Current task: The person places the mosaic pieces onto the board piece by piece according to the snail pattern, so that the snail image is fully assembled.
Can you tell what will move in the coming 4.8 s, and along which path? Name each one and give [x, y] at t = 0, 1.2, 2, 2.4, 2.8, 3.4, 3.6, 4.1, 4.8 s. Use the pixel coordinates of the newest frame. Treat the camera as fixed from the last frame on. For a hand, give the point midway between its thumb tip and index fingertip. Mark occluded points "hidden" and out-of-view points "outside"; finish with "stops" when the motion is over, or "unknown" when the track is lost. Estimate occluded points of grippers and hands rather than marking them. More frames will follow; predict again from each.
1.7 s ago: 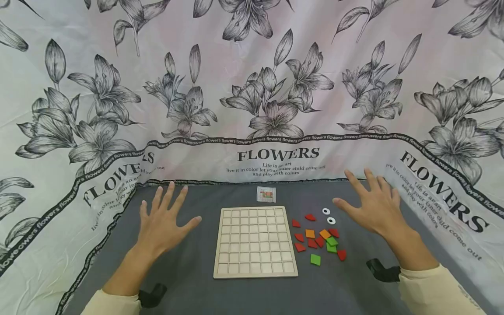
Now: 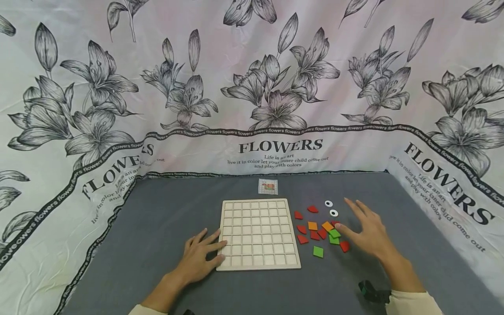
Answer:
red quarter-circle tile: [345, 246] [345, 246] [343, 243] [342, 227] [327, 214] [296, 213] [287, 212] [278, 214] [274, 219]
right hand: [344, 211] [344, 243] [343, 243] [343, 227] [327, 216] [296, 213] [287, 212] [278, 214] [276, 219]

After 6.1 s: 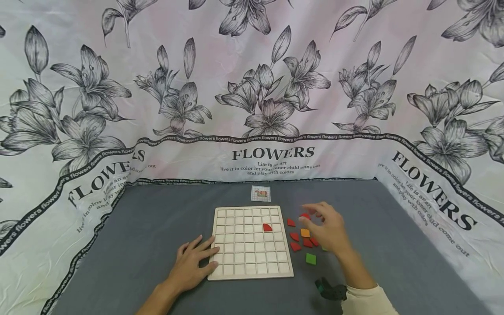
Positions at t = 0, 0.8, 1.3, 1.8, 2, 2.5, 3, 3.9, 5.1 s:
red quarter-circle tile: [329, 232] [329, 232] [328, 231] [330, 233] [334, 233] [334, 231] [336, 230] [333, 232] [325, 214]
right hand: [304, 213] [334, 219] [335, 231] [336, 229] [340, 228] [337, 229] [337, 230] [333, 232] [324, 214]

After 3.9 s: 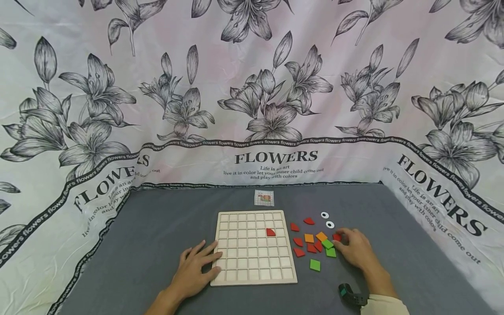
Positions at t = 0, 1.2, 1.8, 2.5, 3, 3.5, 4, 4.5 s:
red quarter-circle tile: [337, 237] [328, 219] [293, 220] [276, 231] [273, 239] stops
right hand: [337, 237] [327, 219] [291, 221] [276, 231] [274, 237] [274, 237] [276, 237] [278, 229]

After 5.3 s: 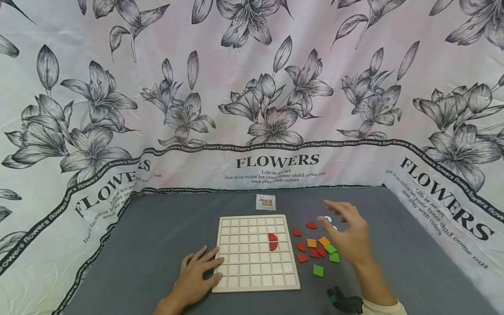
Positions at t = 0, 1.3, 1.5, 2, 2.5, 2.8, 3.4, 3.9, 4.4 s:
orange square tile: [324, 242] [324, 240] [325, 239] [324, 239] [327, 239] [328, 239] [329, 239] [327, 225] [323, 215]
right hand: [324, 212] [327, 235] [329, 234] [328, 234] [330, 238] [331, 238] [331, 238] [328, 224] [326, 218]

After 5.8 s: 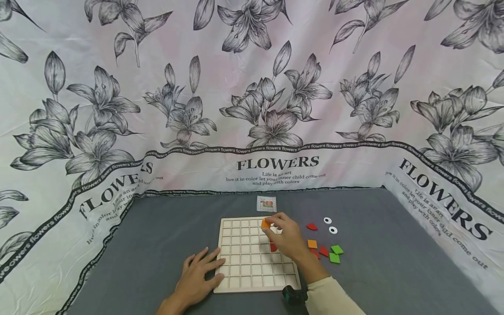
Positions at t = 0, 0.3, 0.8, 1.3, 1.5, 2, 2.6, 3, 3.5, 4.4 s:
orange square tile: [266, 225] [264, 229] [263, 237] stops
right hand: [267, 225] [265, 229] [265, 236] [266, 237] [266, 233] [274, 218] [314, 220] [323, 224] [317, 237] [317, 243]

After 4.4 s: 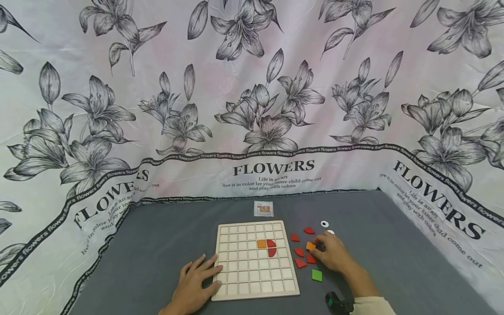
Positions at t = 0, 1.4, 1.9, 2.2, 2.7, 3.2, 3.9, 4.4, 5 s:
orange square tile: [311, 247] [323, 221] [278, 226] [267, 233] [263, 247] [263, 251] stops
right hand: [314, 247] [327, 223] [282, 227] [270, 233] [267, 245] [267, 251] [268, 247] [283, 229] [298, 234]

